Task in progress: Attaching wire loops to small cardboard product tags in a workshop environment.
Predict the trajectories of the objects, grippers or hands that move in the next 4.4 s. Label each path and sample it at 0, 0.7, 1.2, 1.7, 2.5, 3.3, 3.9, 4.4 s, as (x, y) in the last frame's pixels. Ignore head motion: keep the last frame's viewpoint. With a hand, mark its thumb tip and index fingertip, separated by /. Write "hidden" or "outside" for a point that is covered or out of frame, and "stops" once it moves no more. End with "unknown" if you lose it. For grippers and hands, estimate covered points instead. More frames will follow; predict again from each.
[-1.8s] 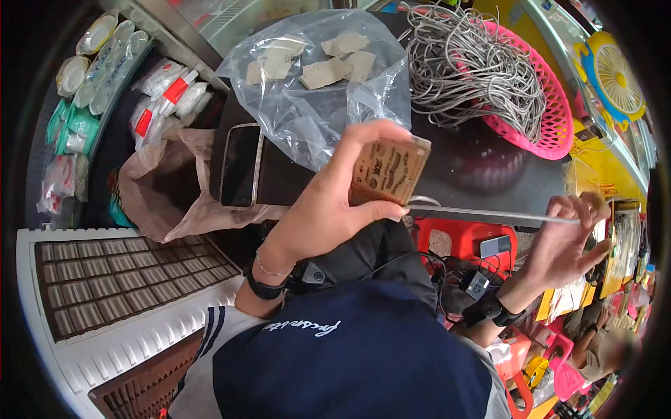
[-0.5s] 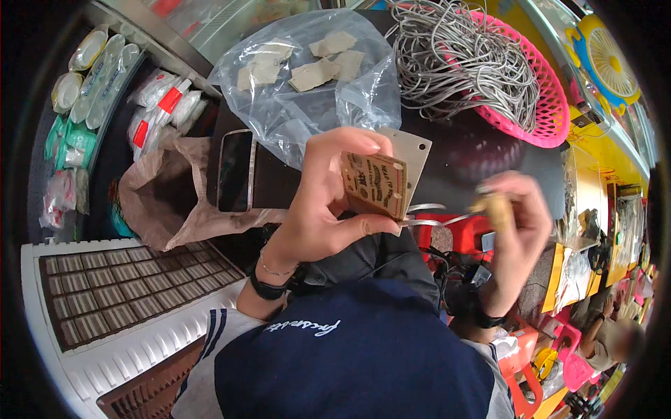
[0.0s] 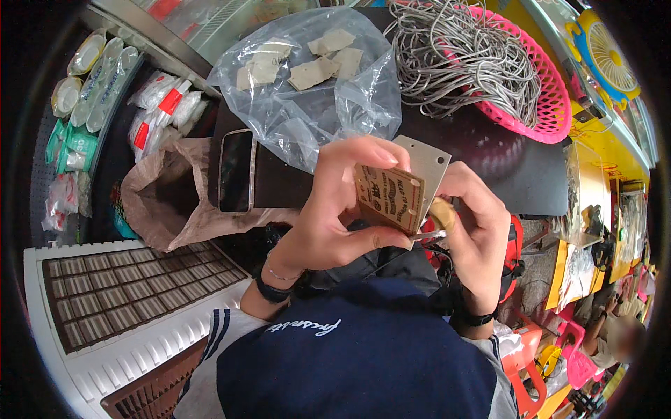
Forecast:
brown printed cardboard tags: (399, 191) (400, 189) (400, 185) (396, 185) (410, 186) (411, 181) (411, 177) (409, 176)
gray cord: (428, 235) (431, 231) (426, 229) (427, 227) (426, 212) hidden hidden hidden
left hand: (406, 251)/(384, 155) (407, 250)/(385, 151) (406, 245)/(385, 150) (402, 236)/(382, 146) (408, 222)/(414, 166) (420, 220)/(414, 149) (422, 221)/(411, 143) (415, 218)/(414, 137)
right hand: (429, 207)/(427, 194) (427, 206)/(424, 188) (428, 199)/(423, 184) (430, 200)/(433, 175) (443, 199)/(439, 183) (440, 189)/(445, 171) (444, 185)/(447, 168) (440, 188)/(440, 173)

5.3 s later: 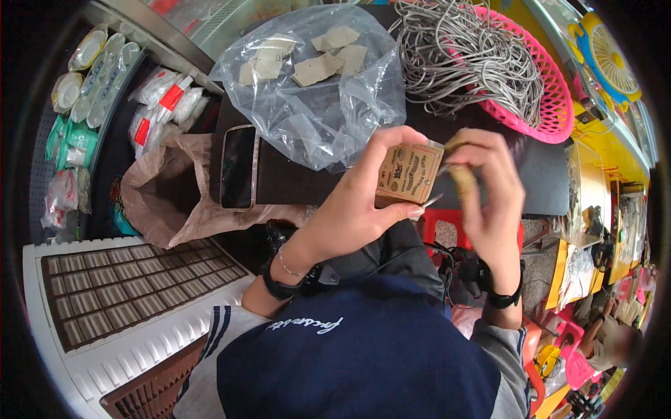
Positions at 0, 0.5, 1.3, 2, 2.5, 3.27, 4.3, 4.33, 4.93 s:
brown printed cardboard tags: (409, 173) (393, 166) (370, 136) (371, 148) (279, 119) (379, 155) (403, 167) (405, 167) (408, 163)
gray cord: (436, 197) (488, 151) (433, 120) (437, 138) (416, 158) (432, 139) (446, 139) (446, 139) (454, 150)
left hand: (417, 213)/(415, 139) (401, 205)/(396, 137) (401, 175)/(360, 100) (390, 193)/(357, 102) (310, 142)/(267, 88) (398, 185)/(382, 116) (404, 190)/(413, 140) (406, 191)/(416, 142) (408, 195)/(438, 184)
right hand: (463, 167)/(463, 156) (607, 156)/(604, 132) (395, 204)/(431, 143) (377, 225)/(372, 194) (573, 211)/(548, 229) (425, 182)/(418, 165) (427, 186)/(435, 176) (428, 186)/(436, 176) (440, 179)/(426, 177)

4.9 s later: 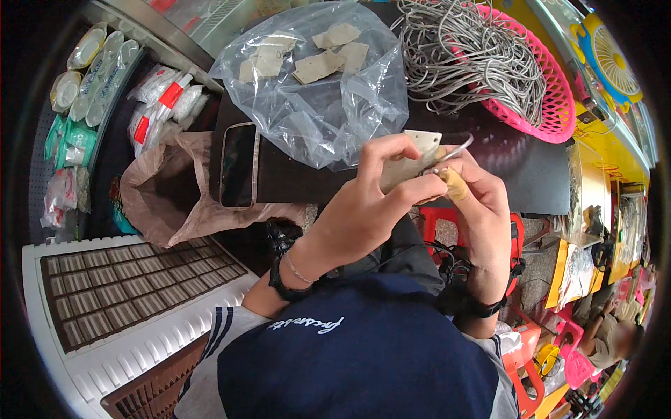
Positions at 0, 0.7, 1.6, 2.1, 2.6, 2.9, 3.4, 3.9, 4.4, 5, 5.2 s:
brown printed cardboard tags: (411, 162) (404, 188) (377, 162) (395, 194) (400, 198) (405, 201) (425, 197) (424, 201) (406, 187) (420, 195) (413, 201)
gray cord: (457, 150) (469, 151) (450, 166) (435, 162) (438, 168) (442, 170) (442, 163) (443, 164) (493, 167) (446, 165) (459, 158)
left hand: (411, 194)/(441, 184) (398, 212)/(415, 169) (386, 187)/(385, 147) (416, 237)/(395, 176) (416, 239)/(408, 184) (419, 240)/(412, 185) (419, 221)/(424, 188) (421, 222)/(429, 192) (404, 209)/(417, 176) (410, 216)/(433, 176) (403, 225)/(427, 178)
right hand: (442, 179)/(429, 177) (595, 160)/(579, 131) (603, 232)/(597, 218) (449, 172)/(450, 160) (444, 183)/(454, 165) (447, 184)/(454, 167) (454, 179)/(453, 160) (455, 181)/(450, 161) (611, 189)/(607, 162) (460, 159)/(443, 158) (480, 150)/(461, 144)

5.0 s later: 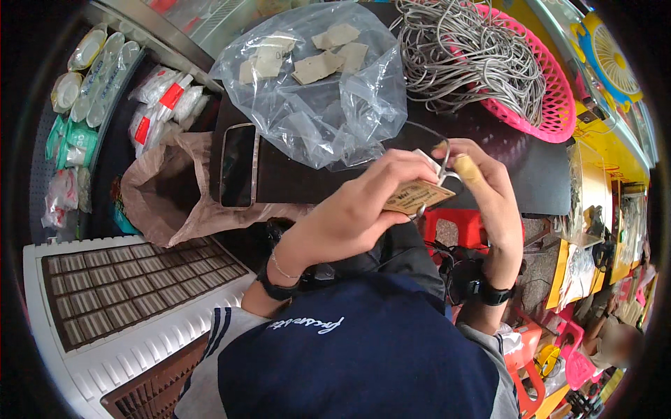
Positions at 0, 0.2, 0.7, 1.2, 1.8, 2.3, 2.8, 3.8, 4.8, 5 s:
brown printed cardboard tags: (417, 195) (411, 201) (396, 207) (401, 175) (420, 176) (420, 182) (396, 176) (405, 184) (406, 188) (413, 192)
gray cord: (445, 166) (457, 158) (482, 187) (445, 162) (446, 162) (444, 193) (457, 140) (435, 143) (424, 171) (426, 207)
left hand: (408, 217)/(430, 176) (401, 225)/(425, 178) (377, 233)/(406, 193) (406, 212)/(400, 142) (408, 204)/(425, 164) (400, 205)/(425, 165) (381, 195)/(387, 139) (399, 215)/(402, 149) (398, 191)/(404, 140) (404, 201)/(426, 173)
right hand: (458, 159)/(442, 158) (478, 150)/(459, 144) (568, 160)/(564, 138) (448, 182)/(452, 165) (456, 177)/(464, 157) (456, 193)/(451, 180) (524, 148)/(542, 132) (436, 176)/(440, 163) (431, 176)/(435, 163) (435, 172)/(439, 159)

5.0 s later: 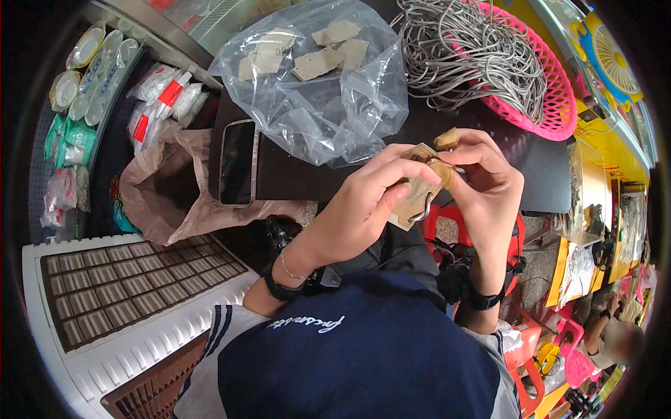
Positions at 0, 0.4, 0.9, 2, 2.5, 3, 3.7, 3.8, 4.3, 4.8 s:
brown printed cardboard tags: (415, 189) (410, 179) (384, 142) (405, 164) (398, 190) (399, 206) (396, 162) (399, 165) (399, 160) (427, 170)
gray cord: (428, 204) (432, 192) (410, 152) (440, 154) (432, 171) (444, 187) (423, 149) (427, 152) (435, 134) (439, 129)
left hand: (406, 198)/(428, 169) (418, 210)/(430, 170) (403, 192)/(382, 120) (416, 215)/(415, 152) (383, 247)/(401, 170) (383, 256)/(404, 185) (401, 214)/(397, 144) (402, 216)/(400, 152) (401, 195)/(404, 162) (404, 194)/(419, 181)
right hand: (437, 169)/(441, 156) (444, 161)/(452, 135) (415, 197)/(421, 180) (440, 173)/(452, 155) (458, 182)/(478, 167) (483, 170)/(487, 155) (416, 197)/(411, 188) (416, 197)/(412, 190) (438, 167)/(446, 155) (451, 158)/(456, 142)

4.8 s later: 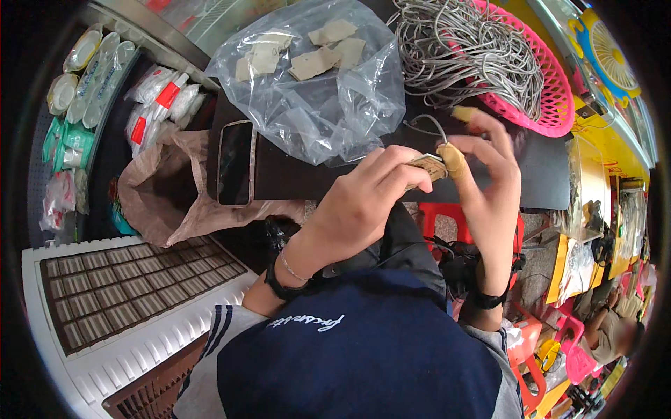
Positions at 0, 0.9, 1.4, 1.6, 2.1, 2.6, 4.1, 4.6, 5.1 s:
brown printed cardboard tags: (426, 169) (387, 243) (382, 283) (380, 299) (373, 338) (383, 310) (383, 321) (351, 320) (372, 326)
gray cord: (437, 128) (423, 209) (448, 245) (447, 255) (438, 284) (378, 292) (386, 306) (371, 291) (346, 264)
left hand: (403, 192)/(417, 180) (388, 258)/(385, 255) (384, 292)/(394, 282) (384, 298)/(395, 288) (362, 302)/(379, 301) (368, 283)/(375, 275) (375, 301)/(364, 278) (363, 282)/(327, 256) (313, 257)/(277, 232)
right hand: (449, 157)/(454, 140) (418, 226)/(404, 228) (486, 244)/(459, 243) (480, 253)/(451, 242) (482, 269)/(483, 253) (395, 306)/(391, 301) (402, 302)/(400, 299) (379, 311)/(380, 302) (377, 292)/(371, 279)

